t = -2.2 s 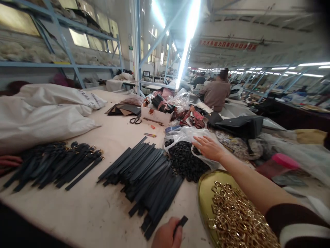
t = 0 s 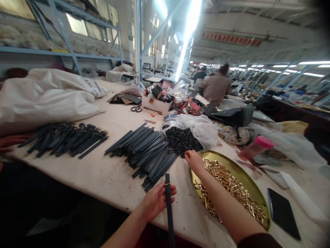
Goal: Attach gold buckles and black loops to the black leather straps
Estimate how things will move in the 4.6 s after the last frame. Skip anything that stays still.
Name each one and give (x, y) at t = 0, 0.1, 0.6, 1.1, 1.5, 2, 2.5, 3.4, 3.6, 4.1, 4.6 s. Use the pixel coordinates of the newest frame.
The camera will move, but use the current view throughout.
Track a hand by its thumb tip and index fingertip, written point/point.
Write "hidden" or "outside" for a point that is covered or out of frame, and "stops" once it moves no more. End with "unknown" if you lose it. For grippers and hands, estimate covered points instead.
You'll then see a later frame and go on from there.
black leather strap: (169, 209) (169, 209) (159, 209) (173, 201) (172, 209) (171, 216) (172, 223) (176, 237) (175, 237) outside (177, 226)
gold buckle: (168, 184) (167, 185) hidden hidden hidden (173, 215) (177, 222) (187, 230) (185, 237) (185, 244) (186, 220)
small black loop: hidden (182, 156) (180, 170) (180, 197) (179, 206) hidden hidden hidden hidden outside hidden
left hand: (165, 182)/(170, 186) (165, 182)/(171, 185) (170, 187)/(171, 193) (177, 203)/(176, 212) (175, 211)/(173, 221) (173, 223)/(179, 213) (174, 225)/(171, 220) outside/(180, 231) outside/(182, 235) (177, 239)/(178, 227) (179, 234)/(178, 246)
right hand: (186, 156)/(184, 156) (184, 155)/(184, 155) (182, 168)/(180, 165) (183, 196)/(183, 199) (183, 204)/(181, 204) (179, 215)/(178, 211) (181, 225)/(174, 226) (182, 233)/(180, 235) (179, 239)/(177, 240) (179, 245)/outside (182, 220)/(176, 218)

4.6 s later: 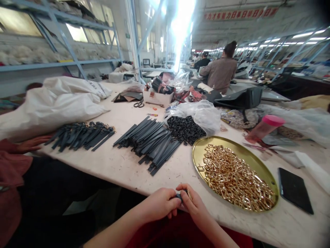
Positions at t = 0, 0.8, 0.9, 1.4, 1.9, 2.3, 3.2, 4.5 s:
black leather strap: (178, 196) (167, 170) stops
black leather strap: hidden hidden hidden hidden (160, 219) (155, 204) (177, 192) (177, 185)
gold buckle: (188, 194) hidden hidden hidden (186, 170) stops
small black loop: hidden hidden hidden hidden hidden (183, 143) (184, 183) hidden
left hand: (178, 201)/(178, 210) (157, 153)/(156, 152) (156, 153)/(154, 152) (154, 153)/(153, 153) (167, 205)/(165, 207) (165, 181)/(169, 175) (178, 192)/(180, 199) (178, 187)/(179, 185)
right hand: (182, 191)/(177, 191) (182, 172)/(179, 166) (182, 173)/(179, 166) (182, 174)/(181, 165) (189, 163)/(186, 156) (182, 144)/(185, 145) (188, 184)/(183, 175) (186, 184)/(184, 178)

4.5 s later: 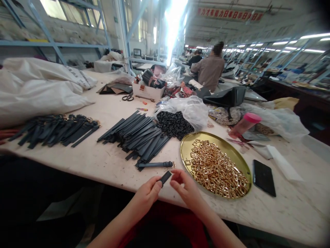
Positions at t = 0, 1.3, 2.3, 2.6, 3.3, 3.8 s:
black leather strap: (163, 180) (156, 178) (155, 185) (158, 186) (164, 190) (159, 183)
gold buckle: (172, 174) (162, 176) (159, 181) (163, 179) (162, 193) (159, 181)
left hand: (163, 182)/(165, 181) (160, 178)/(162, 174) (156, 186)/(158, 194) (159, 190)/(159, 198) (162, 196)/(159, 201) (164, 186)/(158, 189)
right hand: (172, 179)/(171, 173) (163, 176)/(163, 176) (161, 180)/(159, 175) (164, 181)/(165, 181) (165, 188)/(165, 195) (163, 184)/(164, 189)

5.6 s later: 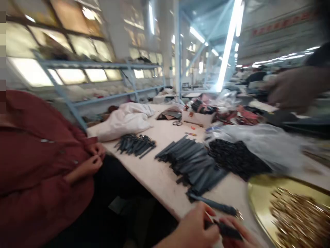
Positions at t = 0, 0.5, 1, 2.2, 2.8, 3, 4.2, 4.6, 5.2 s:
black leather strap: (223, 229) (226, 239) outside outside outside (230, 245) outside outside (210, 210)

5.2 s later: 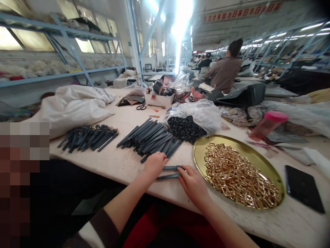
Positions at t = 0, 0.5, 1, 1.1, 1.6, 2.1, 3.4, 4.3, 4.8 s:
black leather strap: hidden hidden (168, 186) (168, 183) (169, 177) (174, 173) (178, 172) (171, 177) (176, 186)
small black loop: hidden hidden hidden hidden (189, 135) (184, 168) hidden hidden hidden
left hand: (169, 160)/(167, 161) (162, 163)/(161, 165) (177, 172)/(178, 173) (176, 169)/(178, 168) (177, 165)/(179, 164) (175, 172)/(176, 179) (179, 174)/(180, 177) (176, 180)/(177, 183) (177, 187)/(178, 195)
right hand: (181, 175)/(178, 168) (187, 172)/(185, 164) (188, 152)/(186, 151) (190, 141)/(190, 141) (189, 137)/(188, 134) (187, 167)/(185, 164) (208, 154)/(209, 156) (176, 192)/(175, 174) (184, 180)/(183, 178)

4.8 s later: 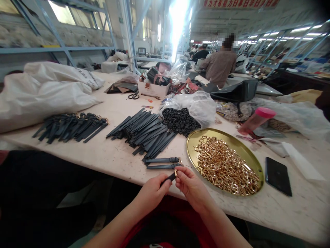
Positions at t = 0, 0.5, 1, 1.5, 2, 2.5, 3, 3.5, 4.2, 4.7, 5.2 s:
black leather strap: (170, 178) (173, 183) (176, 187) (170, 175) (159, 162) (167, 159) (169, 173) (168, 178) (166, 185) (170, 186) (167, 190)
gold buckle: (176, 174) (175, 180) (172, 186) (167, 174) hidden hidden hidden (167, 178) (177, 186) (176, 185) hidden
small black loop: hidden hidden hidden hidden (178, 130) (174, 156) (174, 170) hidden hidden hidden (173, 190)
left hand: (171, 180)/(172, 187) (176, 186)/(176, 192) (175, 189)/(172, 197) (171, 177)/(172, 173) (165, 160)/(165, 164) (168, 159)/(168, 164) (170, 174)/(171, 179) (167, 181)/(171, 174) (171, 188)/(170, 188) (171, 188)/(172, 186) (172, 196)/(170, 193)
right hand: (178, 173)/(177, 170) (178, 179)/(177, 177) (178, 187)/(177, 191) (178, 162)/(175, 174) (178, 132)/(178, 132) (174, 156)/(177, 158) (179, 166)/(178, 170) (174, 173)/(172, 172) (177, 180)/(177, 187) (176, 178)/(177, 182) (176, 185)/(177, 189)

